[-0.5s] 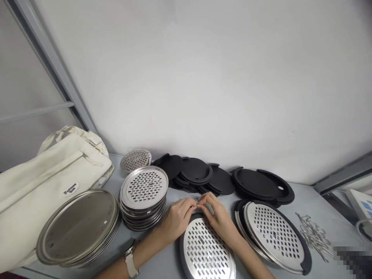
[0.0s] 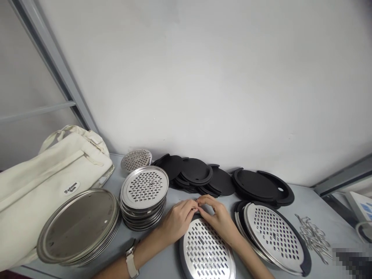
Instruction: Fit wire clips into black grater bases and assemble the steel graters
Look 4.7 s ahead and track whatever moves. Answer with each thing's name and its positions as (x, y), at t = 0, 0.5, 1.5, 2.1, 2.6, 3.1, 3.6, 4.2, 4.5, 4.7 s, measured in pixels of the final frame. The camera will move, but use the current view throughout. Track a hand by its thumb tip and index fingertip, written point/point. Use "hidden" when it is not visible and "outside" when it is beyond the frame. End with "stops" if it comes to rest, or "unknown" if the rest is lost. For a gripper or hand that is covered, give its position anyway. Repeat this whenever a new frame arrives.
right hand: (200, 206)/(197, 206) (198, 208)/(194, 206) (200, 203)/(193, 205) (203, 199)/(195, 207) (207, 195)/(202, 214) (207, 196)/(200, 205) (209, 194)/(199, 201) (204, 198)/(194, 201) (199, 209)/(190, 202) (201, 204)/(192, 199)

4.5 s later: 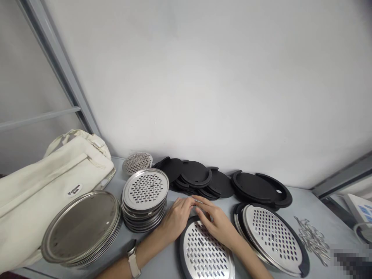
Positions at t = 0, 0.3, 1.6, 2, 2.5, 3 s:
right hand: (198, 210)/(190, 203) (200, 205)/(192, 200) (204, 199)/(195, 205) (204, 200)/(196, 199) (212, 195)/(197, 197) (211, 194)/(196, 194)

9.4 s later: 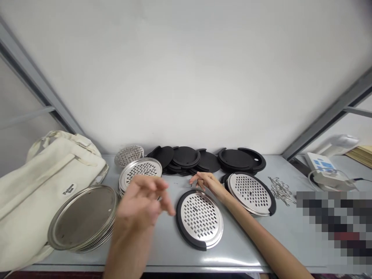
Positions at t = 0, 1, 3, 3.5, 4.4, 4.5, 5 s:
steel grater disc with black rim: (199, 219) (199, 219) (198, 219) (196, 220) (202, 232) stops
round black grater base: (185, 156) (185, 156) hidden (167, 240) (186, 241) stops
left hand: (156, 191)/(154, 184) (129, 250)/(121, 242) unknown
right hand: (198, 171)/(191, 181) (199, 168)/(196, 169) (206, 211)/(213, 207) (205, 202)/(203, 203) (181, 205)/(183, 196) (187, 203)/(190, 195) (208, 214)/(216, 219)

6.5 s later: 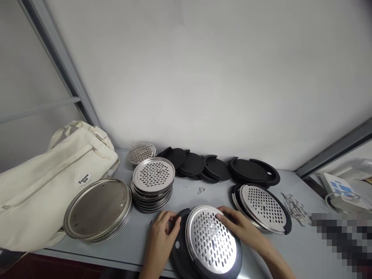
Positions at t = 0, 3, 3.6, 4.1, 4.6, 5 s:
steel grater disc with black rim: (213, 242) hidden (274, 206) (226, 230) (214, 234) (207, 234)
round black grater base: (194, 246) (195, 244) (204, 241) (207, 157) (205, 161) (205, 161)
left hand: (179, 219)/(178, 222) (178, 219)/(177, 221) (182, 218)/(181, 218) (198, 162)/(193, 157) (197, 168)/(195, 163) (200, 193)/(202, 190)

